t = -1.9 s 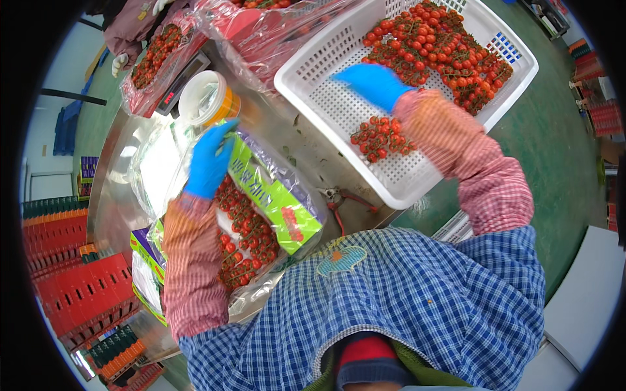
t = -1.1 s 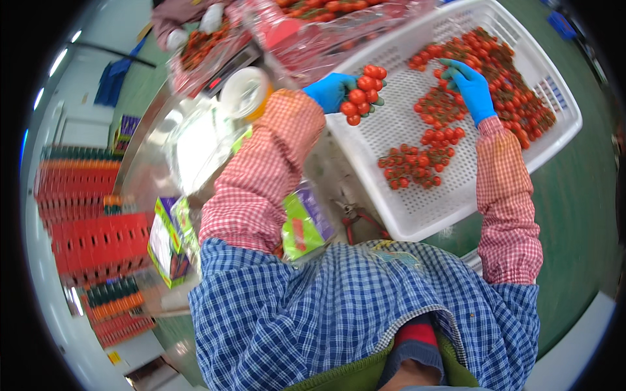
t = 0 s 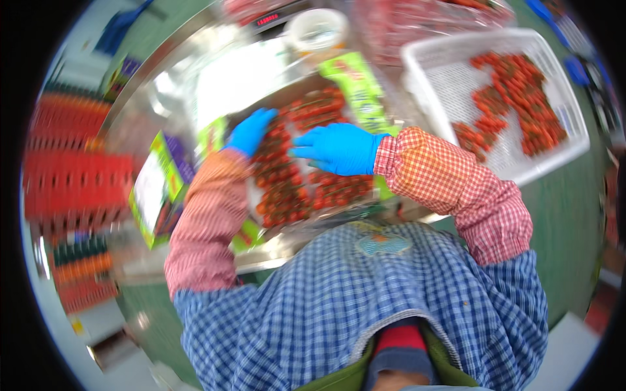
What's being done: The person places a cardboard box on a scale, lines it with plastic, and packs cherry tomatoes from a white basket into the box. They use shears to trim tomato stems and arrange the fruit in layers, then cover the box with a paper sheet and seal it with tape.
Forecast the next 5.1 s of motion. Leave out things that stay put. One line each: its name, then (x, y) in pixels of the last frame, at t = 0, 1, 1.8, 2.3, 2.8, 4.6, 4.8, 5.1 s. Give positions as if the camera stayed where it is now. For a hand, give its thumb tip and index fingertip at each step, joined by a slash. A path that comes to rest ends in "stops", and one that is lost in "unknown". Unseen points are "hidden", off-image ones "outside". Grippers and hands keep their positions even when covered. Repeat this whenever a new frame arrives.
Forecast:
cherry tomato bunch: hidden (415, 125) outside hidden hidden hidden hidden hidden
cherry tomato bunch: hidden (429, 89) (469, 79) (536, 72) (496, 50) (325, 76) (323, 72) hidden
cherry tomato bunch: hidden hidden (460, 111) (460, 111) (447, 91) (243, 118) (238, 122) hidden
left hand: (263, 129)/(272, 113) (412, 130)/(416, 115) outside outside (444, 101)/(432, 95) (236, 128)/(227, 124) (241, 142)/(233, 121) (286, 87)/(290, 62)
right hand: (320, 159)/(299, 147) (429, 74)/(435, 64) (482, 88)/(454, 67) (555, 78)/(534, 56) (514, 53)/(493, 38) (343, 90)/(343, 70) (322, 100)/(317, 82) (455, 104)/(450, 97)

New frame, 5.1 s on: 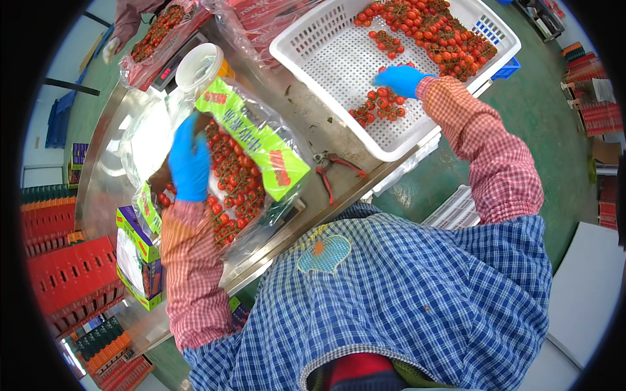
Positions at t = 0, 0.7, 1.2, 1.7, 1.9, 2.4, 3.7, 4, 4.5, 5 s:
cherry tomato bunch: (375, 106) (355, 113) (380, 73) outside outside hidden hidden hidden hidden hidden
cherry tomato bunch: (391, 106) (402, 90) outside outside outside hidden hidden hidden hidden hidden
cherry tomato bunch: (386, 43) (386, 43) (386, 43) (386, 43) (386, 43) (386, 43) (432, 64) (446, 47) (446, 41) (299, 85)
cherry tomato bunch: (399, 71) (399, 71) (399, 71) (399, 71) (399, 71) (399, 71) hidden hidden (373, 98) (265, 123)
left hand: (202, 140)/(197, 118) (376, 141)/(375, 135) (372, 95)/(380, 71) outside (256, 2)/outside outside (396, 108)/(397, 99) (395, 114)/(395, 105) (372, 115)/(370, 107) (278, 118)/(287, 90)
right hand: (378, 88)/(372, 83) (391, 118)/(385, 119) (427, 64)/(400, 54) outside outside outside (429, 54)/(420, 59) (452, 34)/(435, 30) (461, 41)/(436, 30) (339, 54)/(313, 57)

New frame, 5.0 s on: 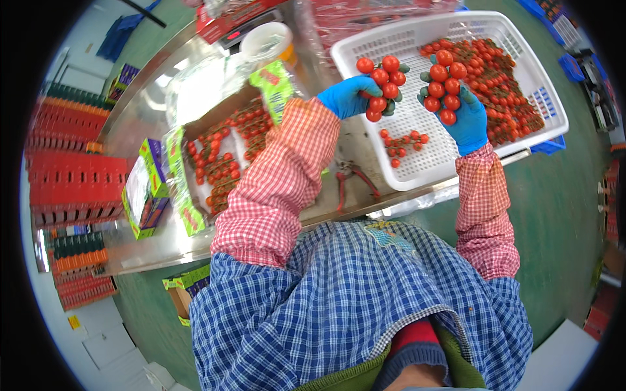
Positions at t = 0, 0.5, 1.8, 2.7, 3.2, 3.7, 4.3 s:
red-handled shears: (347, 174) (347, 174) (452, 152) (459, 140) (523, 132) (499, 148) (499, 148)
cherry tomato bunch: (443, 86) (364, 104) hidden hidden hidden hidden hidden
cherry tomato bunch: (381, 86) (324, 107) (443, 77) (464, 105) (397, 36) (210, 232) (191, 186)
cherry tomato bunch: (403, 145) (403, 145) (403, 145) (403, 145) (403, 145) (422, 161) (312, 204)
left hand: (383, 92)/(402, 78) (316, 128)/(334, 84) (393, 87)/(435, 51) (415, 97)/(465, 85) (380, 48)/(375, 34) (213, 243)/(218, 227) (197, 184)/(195, 181)
right hand: (467, 91)/(443, 74) (378, 126)/(371, 89) (436, 169)/(424, 158) (441, 156)/(439, 164) (498, 138)/(491, 131) (432, 158)/(423, 146) (340, 199)/(306, 186)

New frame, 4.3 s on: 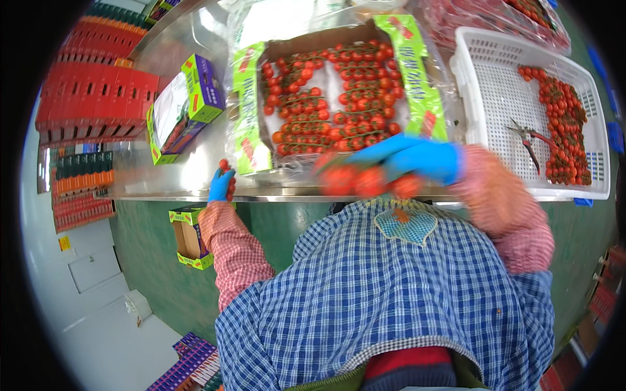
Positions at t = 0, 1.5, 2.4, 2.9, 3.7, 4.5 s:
cherry tomato bunch: (226, 172) hidden (273, 162) stops
cherry tomato bunch: (367, 180) (391, 95) hidden hidden hidden hidden
cherry tomato bunch: hidden hidden (553, 149) (542, 148) (364, 126) hidden
left hand: (232, 170)/(230, 167) (360, 103)/(366, 64) (289, 138)/(299, 118) (249, 144)/(257, 119) (302, 142)/(309, 120) (509, 129)/(521, 122)
right hand: (388, 176)/(353, 163) (404, 85)/(392, 48) (480, 83)/(473, 64) (547, 159)/(546, 138) (375, 136)/(360, 127) (524, 136)/(545, 155)

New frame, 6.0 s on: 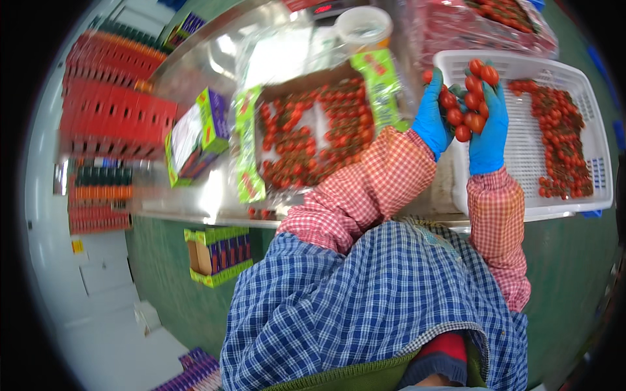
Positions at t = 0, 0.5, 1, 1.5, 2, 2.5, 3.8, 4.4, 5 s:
cherry tomato bunch: (448, 106) (360, 128) hidden hidden hidden hidden hidden hidden hidden
cherry tomato bunch: (477, 93) (392, 135) hidden hidden hidden hidden hidden hidden hidden
cherry tomato bunch: hidden hidden hidden hidden (548, 104) (420, 54) (340, 105) hidden hidden
cherry tomato bunch: hidden hidden hidden (578, 167) (583, 153) (489, 93) (381, 113) hidden hidden
cherry tomato bunch: hidden hidden hidden hidden hidden hidden hidden (557, 151) (540, 144)
left hand: (432, 72)/(449, 80) (365, 150)/(368, 110) (343, 112)/(347, 98) (383, 37)/(393, 29) (549, 127)/(546, 109) (407, 33)/(435, 47) (338, 112)/(345, 88) (493, 62)/(502, 53) (540, 97)/(545, 109)
right hand: (489, 86)/(484, 66) (402, 139)/(380, 114) (485, 102)/(476, 85) (582, 159)/(589, 161) (585, 153)/(585, 151) (517, 99)/(487, 76) (381, 113)/(367, 89) (547, 148)/(560, 164) (545, 146)/(547, 151)

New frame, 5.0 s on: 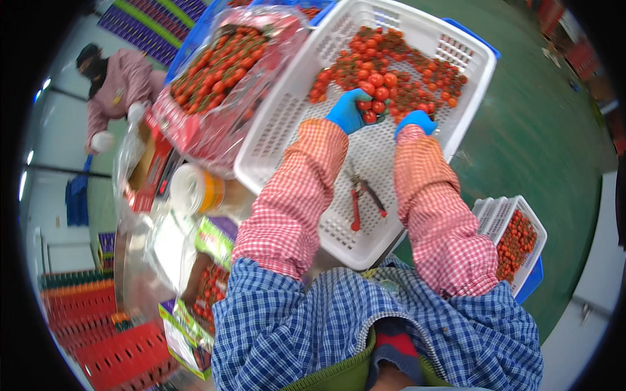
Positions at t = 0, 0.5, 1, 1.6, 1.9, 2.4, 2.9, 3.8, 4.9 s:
cherry tomato bunch: (375, 93) (217, 253) (257, 254) (295, 227) (295, 237) hidden hidden hidden hidden
cherry tomato bunch: (416, 109) (398, 138) (296, 199) (237, 212) (229, 218) (240, 248) hidden hidden hidden
cherry tomato bunch: hidden hidden hidden hidden hidden hidden hidden (376, 81) (220, 245)
left hand: (369, 95)/(385, 91) (220, 261)/(215, 235) (260, 241)/(250, 224) (301, 232)/(283, 208) (290, 258)/(282, 233) (308, 266)/(264, 250) (258, 263)/(235, 240) (385, 95)/(368, 80) (236, 259)/(229, 237)
right hand: (421, 106)/(427, 106) (412, 122)/(381, 119) (308, 178)/(278, 183) (232, 206)/(223, 194) (240, 235)/(215, 201) (260, 249)/(224, 232) (260, 242)/(241, 240) (398, 73)/(394, 59) (254, 254)/(228, 225)

